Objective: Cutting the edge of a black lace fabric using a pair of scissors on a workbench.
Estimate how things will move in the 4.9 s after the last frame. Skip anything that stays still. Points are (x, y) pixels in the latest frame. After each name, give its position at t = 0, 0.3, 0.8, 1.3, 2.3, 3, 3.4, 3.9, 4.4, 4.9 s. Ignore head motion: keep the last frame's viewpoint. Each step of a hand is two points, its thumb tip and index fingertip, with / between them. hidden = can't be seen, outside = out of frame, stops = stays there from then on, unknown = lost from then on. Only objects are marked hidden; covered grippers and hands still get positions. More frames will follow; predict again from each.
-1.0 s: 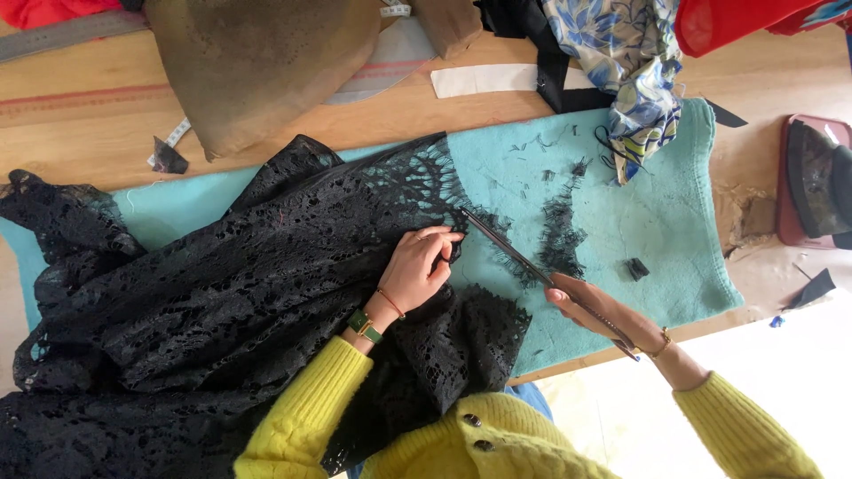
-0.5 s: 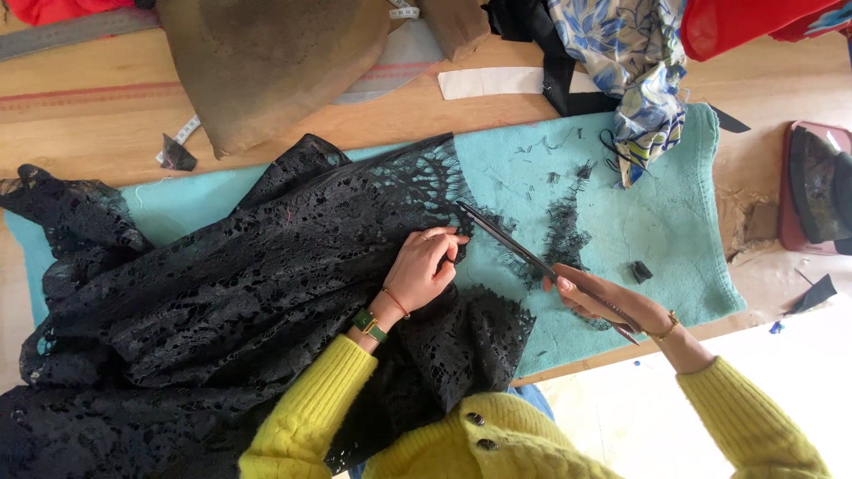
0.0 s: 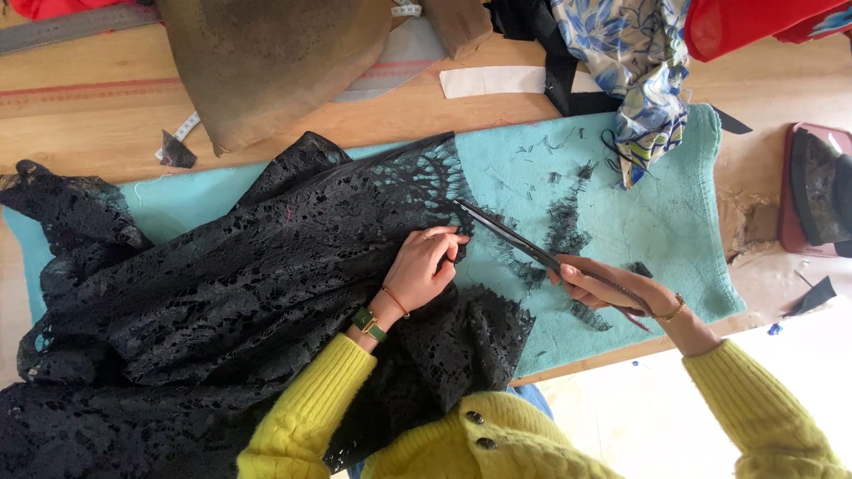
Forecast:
large tailor's scissors: (546, 261) (548, 259) (544, 248) (524, 279) (493, 327) (472, 328) (451, 308) (437, 298) stops
black lace fabric: (258, 302) (259, 304) (259, 301) (254, 299) (251, 305) (261, 287) (262, 281) (258, 276) stops
left hand: (450, 263)/(449, 260) (450, 263)/(449, 260) (448, 261)/(449, 261) (419, 235)/(438, 216) (451, 251)/(447, 245) (436, 245)/(435, 246) (429, 236)/(431, 241) (426, 231)/(425, 229) (425, 237)/(422, 220) (419, 238)/(432, 228)
right hand: (561, 265)/(544, 282) (562, 263)/(549, 284) (557, 256)/(542, 266) (543, 277)/(526, 319) (518, 348)/(474, 349) (494, 352)/(454, 355) (466, 328)/(427, 331) (426, 311)/(430, 314) (421, 308)/(425, 309) (427, 306)/(424, 304)

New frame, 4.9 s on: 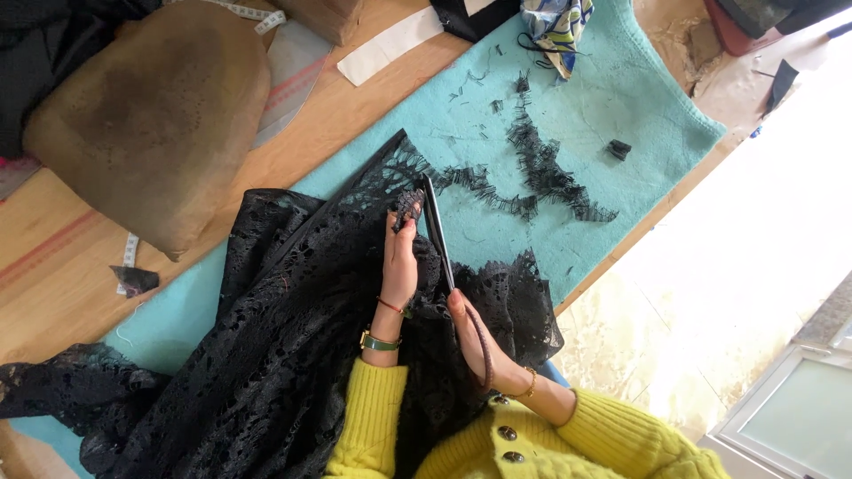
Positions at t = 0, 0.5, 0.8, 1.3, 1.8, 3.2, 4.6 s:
large tailor's scissors: (449, 278) (464, 276) (463, 270) (469, 266) (482, 264) (505, 191) (494, 186)
right hand: (448, 291)/(444, 288) (472, 271)/(446, 299) (465, 265)/(444, 288) (476, 271)/(459, 292) (491, 262)/(475, 286) (511, 190)/(527, 211) (522, 191)/(498, 200)

